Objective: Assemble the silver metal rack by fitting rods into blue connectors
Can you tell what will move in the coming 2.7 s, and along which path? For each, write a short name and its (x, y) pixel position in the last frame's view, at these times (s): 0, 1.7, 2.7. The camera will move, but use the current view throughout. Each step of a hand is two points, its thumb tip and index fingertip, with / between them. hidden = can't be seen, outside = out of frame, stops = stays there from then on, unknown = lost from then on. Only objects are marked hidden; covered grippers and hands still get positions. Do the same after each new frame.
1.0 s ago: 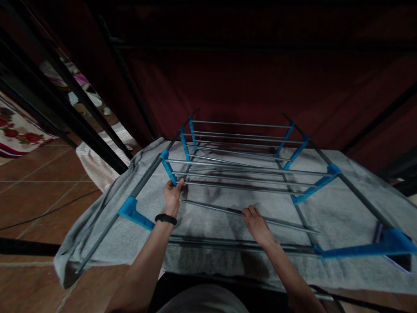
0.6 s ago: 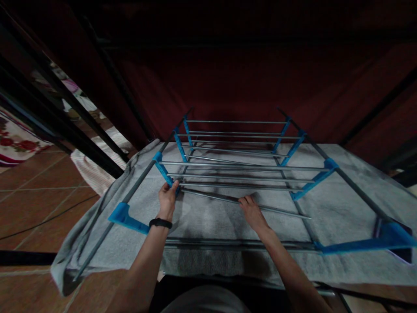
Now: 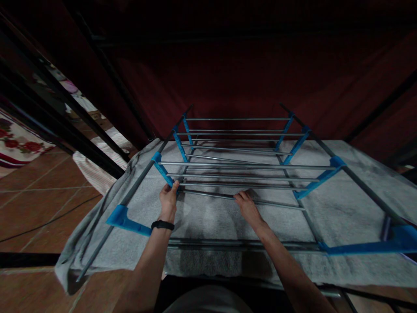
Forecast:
silver metal rack with blue connectors: (241, 165) hidden (233, 160)
silver metal rod: (242, 199) (233, 191) (235, 191)

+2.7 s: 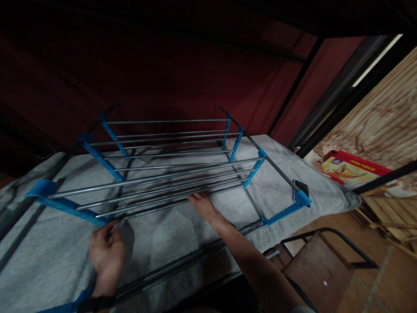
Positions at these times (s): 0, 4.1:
left hand: (124, 225)/(122, 218) (143, 216)/(149, 211)
right hand: (191, 204)/(187, 201) (243, 187)/(243, 184)

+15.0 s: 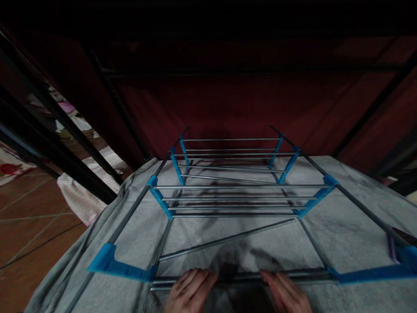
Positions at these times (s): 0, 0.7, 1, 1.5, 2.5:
left hand: (198, 291)/(216, 276) (250, 165)/(245, 164) (252, 179)/(254, 177) (259, 175)/(263, 171) (280, 174)/(282, 174)

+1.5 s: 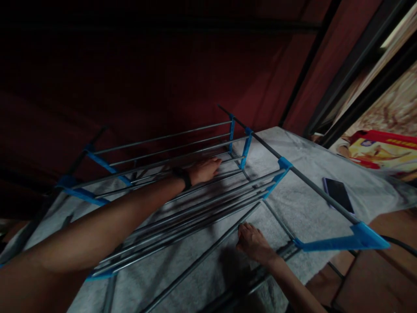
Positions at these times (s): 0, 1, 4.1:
silver metal rack with blue connectors: (192, 184) (192, 184) (192, 169)
left hand: (217, 173)/(221, 166) (238, 162)/(241, 161) (229, 178)/(237, 173)

